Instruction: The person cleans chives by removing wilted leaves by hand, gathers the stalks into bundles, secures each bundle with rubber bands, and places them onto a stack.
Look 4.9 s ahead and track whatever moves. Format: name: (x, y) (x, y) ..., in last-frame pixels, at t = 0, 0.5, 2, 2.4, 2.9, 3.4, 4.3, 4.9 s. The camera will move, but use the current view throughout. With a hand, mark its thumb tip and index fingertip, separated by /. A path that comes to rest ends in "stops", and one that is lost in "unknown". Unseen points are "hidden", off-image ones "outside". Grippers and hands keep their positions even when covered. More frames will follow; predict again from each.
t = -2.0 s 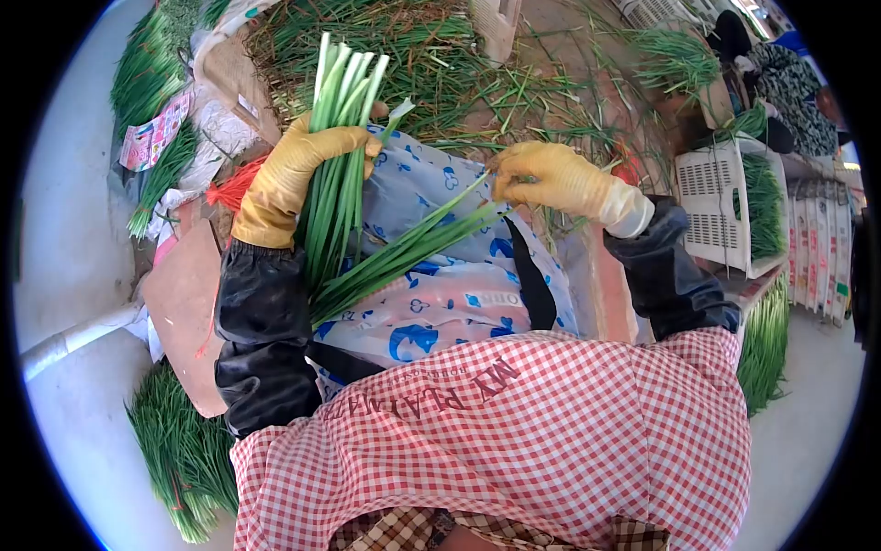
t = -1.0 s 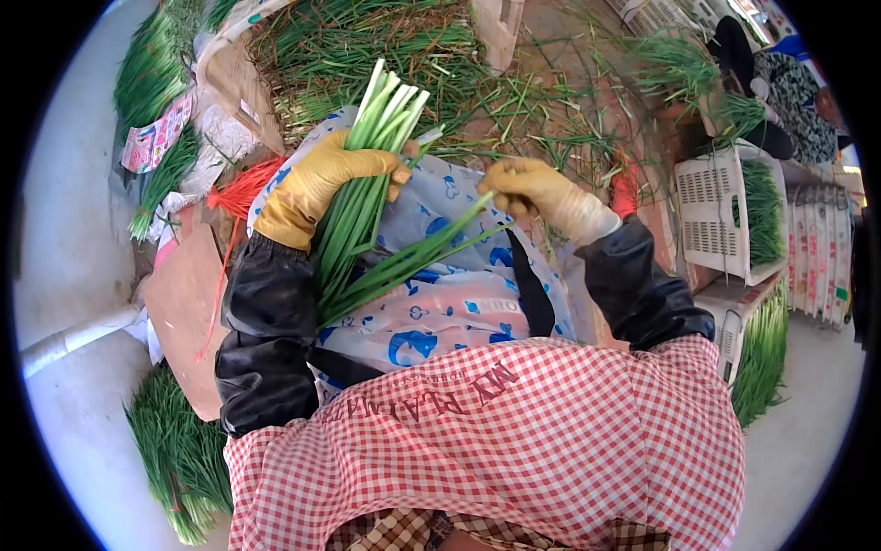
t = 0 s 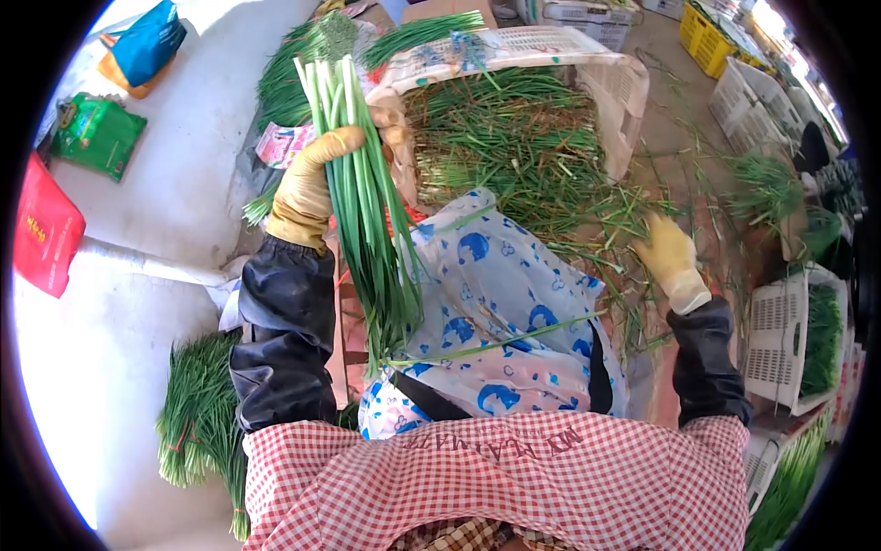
bunch of green chives: (361, 200) (446, 214) (499, 180) (429, 131) (467, 66) (438, 102) (455, 109) (440, 115)
left hand: (358, 130)/(386, 115) (471, 150)/(497, 133) (497, 179)/(539, 175) (462, 142)/(464, 104) (469, 109)/(506, 102) (482, 161)/(500, 137) (452, 145)/(490, 161) (468, 161)/(493, 139)
right hand: (642, 244)/(648, 227) (536, 227)/(538, 226) (499, 298)/(483, 290) (572, 287)/(568, 265) (490, 170)/(484, 165) (509, 206)/(503, 218) (480, 148)/(491, 155) (505, 154)/(510, 161)

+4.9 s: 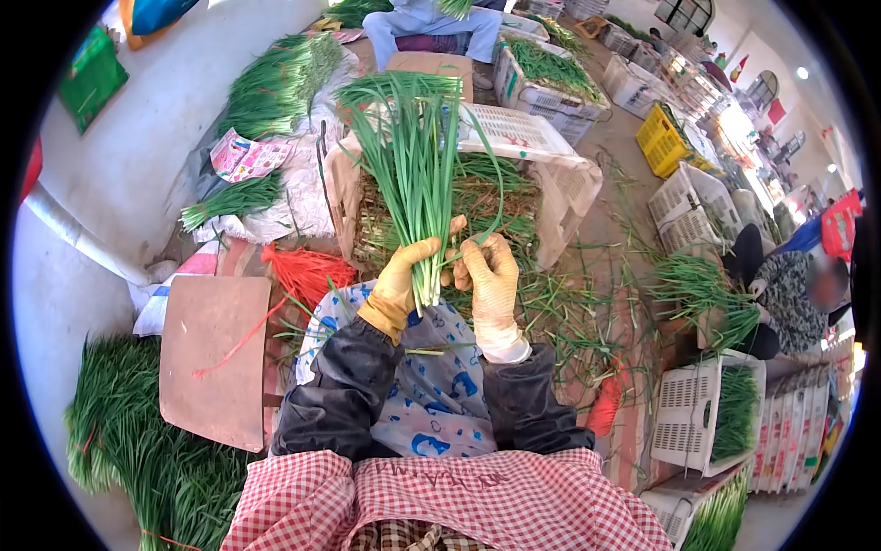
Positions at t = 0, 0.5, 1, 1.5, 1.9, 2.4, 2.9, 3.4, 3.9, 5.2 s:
bunch of green chives: (418, 193) (436, 205) (442, 213) (429, 213) (412, 180) (298, 233) (353, 246) (365, 219) (446, 204) (485, 334)
single chive stalk: (423, 353) (423, 353) (423, 353) (423, 353) (423, 353) (373, 352) (430, 263) (401, 270) (460, 295) hidden
wilted yellow-green chive leaf: hidden hidden hidden (552, 185) (548, 286) hidden hidden hidden hidden hidden
left hand: (434, 241)/(456, 225) (438, 254)/(453, 251) (455, 267)/(468, 264) (434, 237)/(461, 242) (443, 218)/(450, 202) (320, 254)/(331, 240) (390, 288)/(398, 278) (403, 252)/(400, 237) (459, 265)/(464, 243) (377, 225)/(386, 171)
right hand: (468, 243)/(471, 249) (451, 242)/(439, 236) (474, 219)/(478, 222) (478, 243)/(476, 246) (470, 293)/(474, 285) (425, 345)/(424, 336) (461, 302)/(459, 299) (463, 350)/(467, 337) (436, 312)/(438, 290) (483, 368)/(468, 365)

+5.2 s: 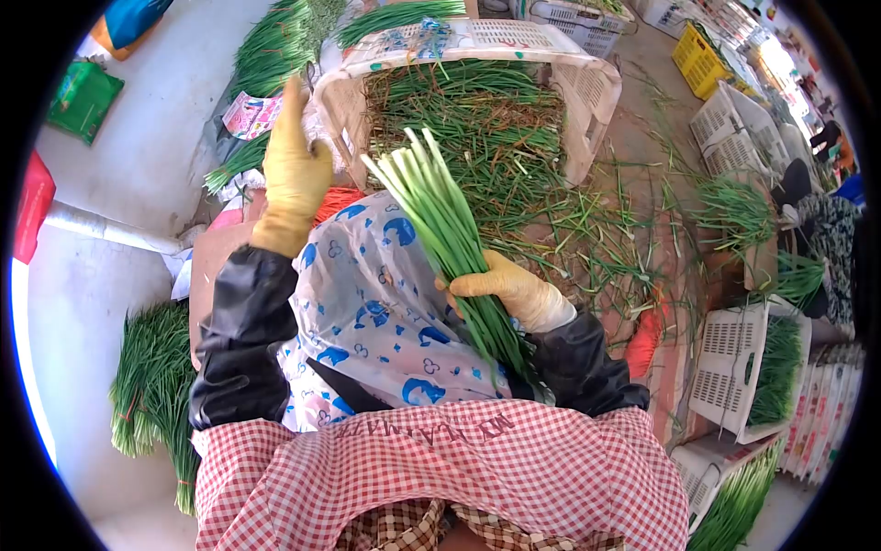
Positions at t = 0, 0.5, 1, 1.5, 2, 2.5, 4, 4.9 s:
bunch of green chives: (457, 248) (304, 168) (403, 271) (415, 277) (352, 242) (363, 269) (272, 279) (153, 356)
left hand: (329, 142)/(328, 86) (317, 74)/(351, 72) (439, 230)/(461, 240) (448, 220)/(470, 256) (378, 233)/(383, 196) (331, 258)/(333, 221) (260, 242)/(292, 230) (140, 337)/(144, 327)
right hand: (452, 289)/(442, 286) (488, 156)/(453, 168) (493, 154)/(458, 154) (472, 184)/(447, 169) (402, 122)/(389, 133) (436, 195)/(431, 192) (287, 133)/(297, 137) (168, 257)/(168, 255)

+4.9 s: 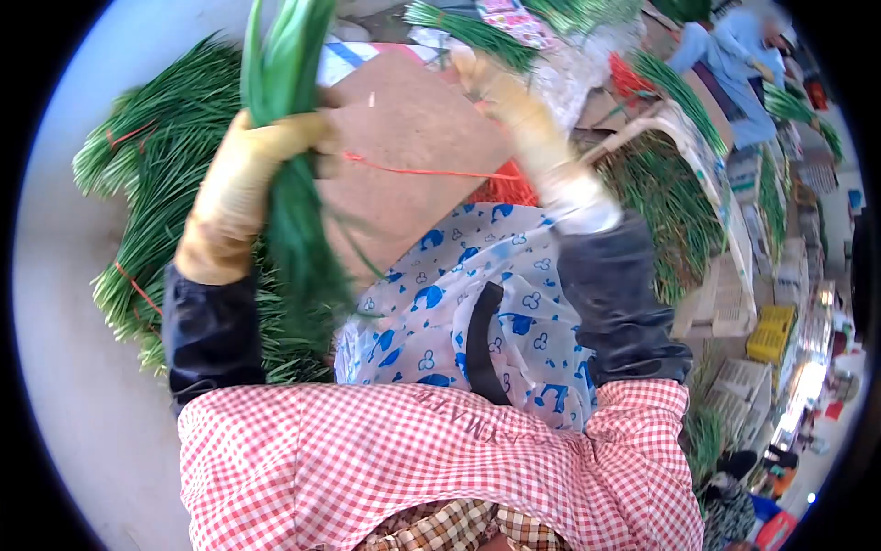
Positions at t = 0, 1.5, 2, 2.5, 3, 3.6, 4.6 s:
bunch of green chives: (289, 152) (436, 140) (436, 140) hidden hidden hidden hidden
left hand: (336, 124)/(344, 110) (509, 310)/(503, 306) (531, 314)/(526, 305) (633, 301)/(625, 285) (756, 336)/(769, 344) unknown
right hand: (490, 90)/(462, 73) (483, 281)/(478, 282) (609, 334)/(614, 331) (666, 391)/(663, 392) (662, 386)/(660, 382) unknown

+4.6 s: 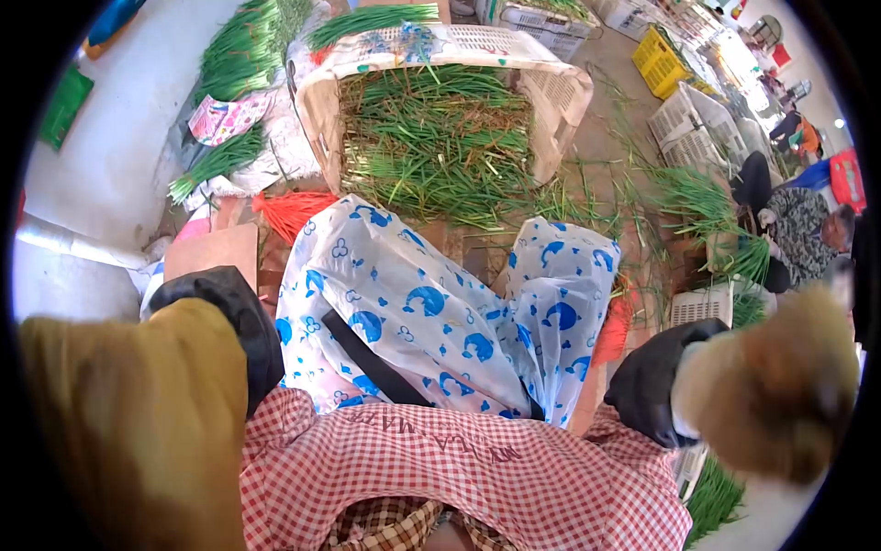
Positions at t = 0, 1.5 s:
right hand: (818, 324)/(832, 254) (503, 145)/(500, 118)

